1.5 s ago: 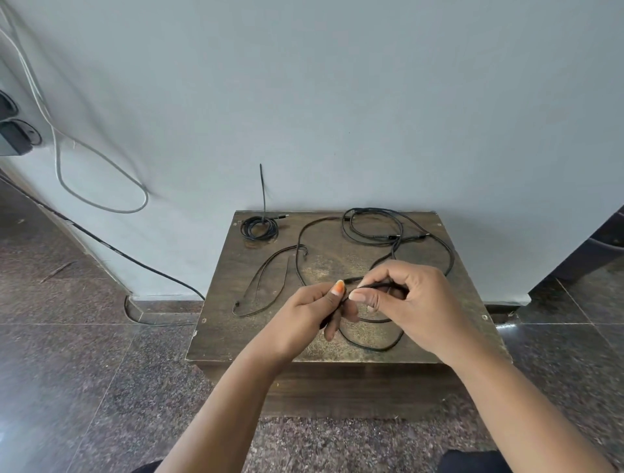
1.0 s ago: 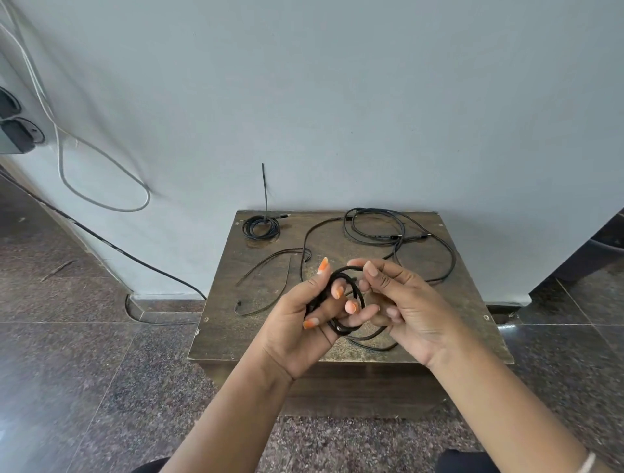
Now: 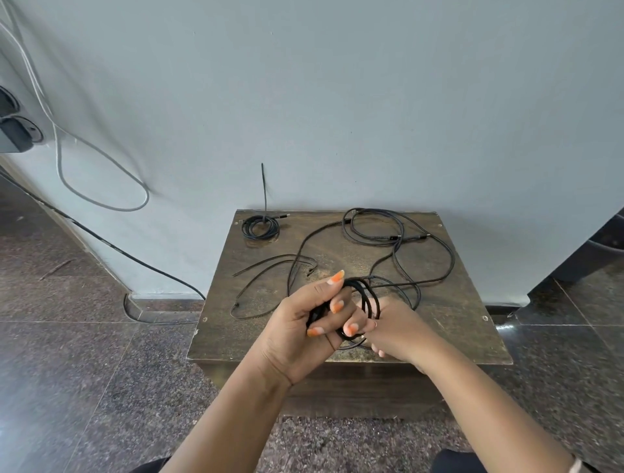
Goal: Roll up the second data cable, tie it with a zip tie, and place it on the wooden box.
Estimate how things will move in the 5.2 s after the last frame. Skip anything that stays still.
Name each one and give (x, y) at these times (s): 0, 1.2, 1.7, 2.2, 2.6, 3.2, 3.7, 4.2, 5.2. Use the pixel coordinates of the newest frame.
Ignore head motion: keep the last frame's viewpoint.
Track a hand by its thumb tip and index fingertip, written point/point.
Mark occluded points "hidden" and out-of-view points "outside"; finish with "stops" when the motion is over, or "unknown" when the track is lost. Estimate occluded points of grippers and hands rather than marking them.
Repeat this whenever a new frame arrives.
black data cable: (346, 304) (303, 281) (299, 280) (297, 277) (302, 278) (303, 282) (296, 285) (327, 302) (329, 300)
left hand: (347, 273)/(336, 306) (300, 255)/(291, 285) (293, 252)/(290, 281) (290, 250)/(288, 279) (295, 252)/(296, 280) (293, 252)/(292, 280) (298, 251)/(293, 277) (327, 266)/(328, 290) (342, 279)/(348, 300)
right hand: (358, 317)/(358, 332) (447, 236)/(429, 260) (447, 242)/(435, 238) (453, 217)/(435, 230) (492, 211)/(484, 208) (448, 223)/(456, 250) (395, 295)/(397, 310) (349, 287)/(338, 276) (346, 288)/(342, 302)

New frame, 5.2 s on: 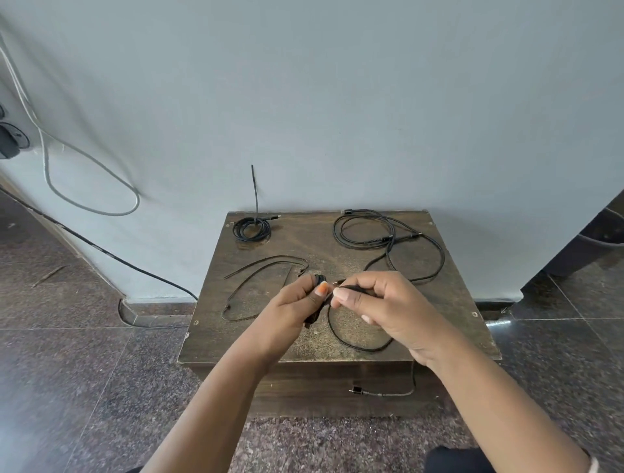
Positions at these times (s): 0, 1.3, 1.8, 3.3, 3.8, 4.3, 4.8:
black data cable: (317, 300) (317, 300) (304, 293) (324, 308) (338, 302) (285, 273) (214, 268)
left hand: (329, 279)/(336, 300) (328, 283)/(341, 295) (291, 261)/(313, 278) (327, 283)/(346, 311) (327, 273)/(347, 302) (278, 251)/(286, 278) (201, 246)/(212, 265)
right hand: (334, 288)/(330, 301) (338, 279)/(336, 301) (340, 281)/(331, 295) (333, 283)/(326, 288) (335, 265)/(337, 268) (314, 251)/(298, 264) (219, 317)/(225, 307)

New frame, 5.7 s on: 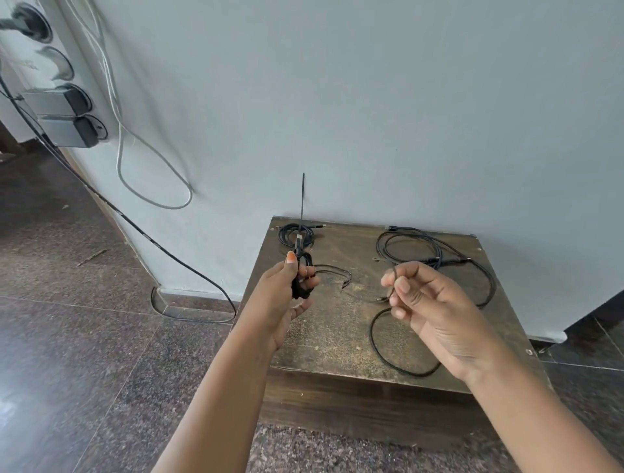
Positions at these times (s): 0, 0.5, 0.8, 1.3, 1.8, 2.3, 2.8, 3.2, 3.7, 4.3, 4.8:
black data cable: (302, 272) (323, 283) (335, 287) (345, 277) (369, 306) (372, 314) (373, 315) (373, 317) (383, 318) (383, 304) (373, 313)
black zip tie: (378, 296) (389, 296) (380, 299) (380, 302) (394, 325) (393, 331) (393, 332) (393, 335) (392, 331) (392, 284) (393, 279)
left hand: (293, 250)/(306, 268) (319, 262)/(328, 278) (332, 266)/(340, 284) (344, 271)/(342, 296) (379, 308)/(366, 318) (383, 319)/(370, 317) (381, 321)/(370, 319) (381, 321)/(370, 319) (389, 320)/(374, 324) (381, 288)/(368, 315) (370, 279)/(370, 273)
right hand: (396, 286)/(390, 281) (398, 282)/(394, 283) (395, 289)/(387, 287) (397, 271)/(394, 264) (379, 289)/(378, 284) (370, 289)/(372, 284) (368, 291)/(370, 287) (368, 295)/(364, 304) (377, 289)/(377, 292) (403, 263)/(403, 267) (407, 260)/(407, 262)

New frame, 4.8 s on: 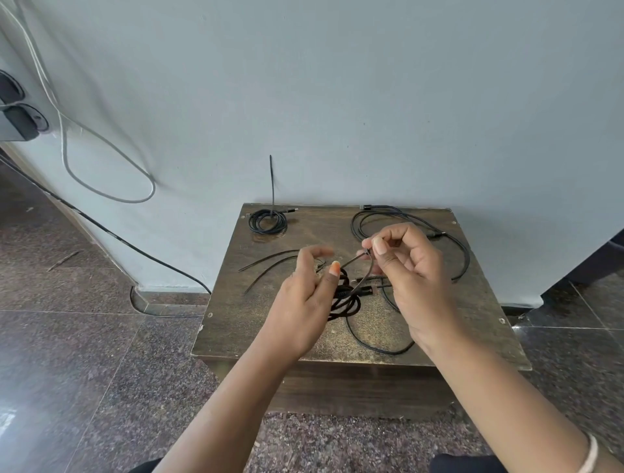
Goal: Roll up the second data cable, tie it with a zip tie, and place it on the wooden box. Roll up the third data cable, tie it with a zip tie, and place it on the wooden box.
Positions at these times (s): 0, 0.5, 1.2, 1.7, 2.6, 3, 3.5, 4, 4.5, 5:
black data cable: (341, 295) (340, 361) (336, 322) (326, 323) (329, 311) (320, 287) (315, 212) (309, 218) stops
black zip tie: (360, 259) (373, 305) (349, 281) (354, 281) (341, 261) (312, 226) (331, 173) (327, 182) stops
black data cable: (385, 289) (385, 289) (385, 289) (385, 289) (385, 289) (385, 289) (385, 289) (385, 289) (385, 289) (398, 284)
left hand: (336, 261)/(337, 255) (360, 316)/(343, 346) (351, 283)/(346, 284) (348, 288)/(344, 288) (338, 297)/(340, 278) (323, 269)/(316, 256) (297, 247)/(282, 240) (300, 250)/(291, 245) (335, 271)/(329, 264) (352, 294)/(353, 286)
right hand: (372, 239)/(372, 240) (399, 251)/(401, 245) (348, 263)/(341, 262) (340, 279)/(339, 278) (341, 266)/(336, 271) (327, 278)/(331, 263) (320, 211)/(328, 209) (320, 218)/(323, 213) (407, 230)/(406, 222) (408, 270)/(399, 269)

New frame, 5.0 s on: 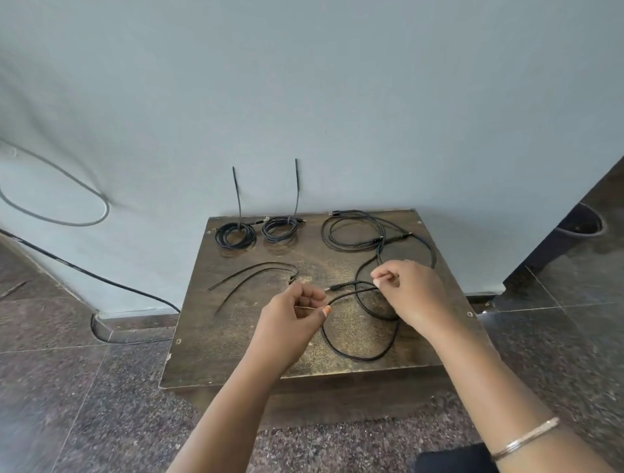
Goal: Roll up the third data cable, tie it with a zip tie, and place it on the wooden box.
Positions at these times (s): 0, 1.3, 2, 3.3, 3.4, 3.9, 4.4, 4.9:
black data cable: (371, 289) (367, 295) (339, 313) (342, 262) (339, 269) (335, 267) (333, 296) (315, 328)
left hand: (327, 304)/(327, 296) (334, 288)/(349, 304) (283, 258)/(293, 270) (272, 259)/(278, 272) (281, 264)/(283, 278) (256, 262)/(262, 277) (258, 262)/(268, 277) (246, 258)/(250, 270)
right hand: (379, 273)/(371, 273) (371, 283)/(360, 274) (336, 313)/(325, 310) (417, 264)/(412, 265) (424, 259)/(413, 251) (441, 249)/(448, 223) (439, 239)/(435, 220) (377, 300)/(358, 299)

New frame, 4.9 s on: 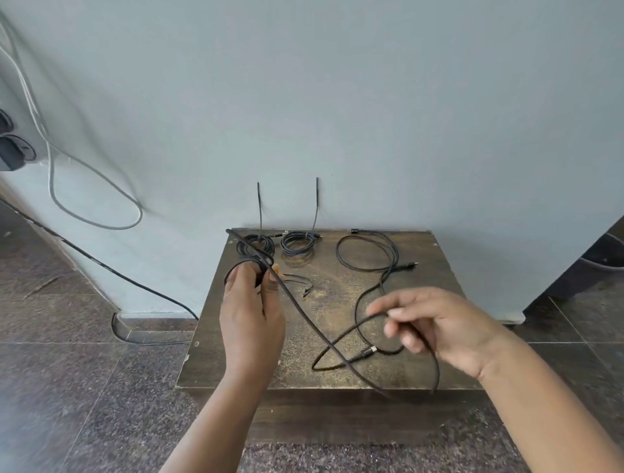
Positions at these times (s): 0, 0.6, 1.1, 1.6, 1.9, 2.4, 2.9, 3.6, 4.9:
black data cable: (327, 339) (327, 321) (330, 320) (341, 308) (342, 291) (336, 315) (338, 308) (310, 316) (292, 307)
left hand: (266, 269)/(269, 280) (301, 285)/(297, 297) (318, 314)/(315, 319) (307, 296)/(299, 304) (297, 296)/(290, 304) (306, 301)/(299, 303) (325, 301)/(327, 323) (295, 278)/(314, 286) (279, 270)/(296, 279)
right hand: (388, 318)/(369, 315) (339, 356)/(326, 358) (373, 267)/(342, 265) (355, 323)/(344, 309) (380, 287)/(363, 280) (372, 276)/(369, 262) (339, 307)/(333, 299) (325, 319)/(308, 325) (309, 331)/(293, 338)

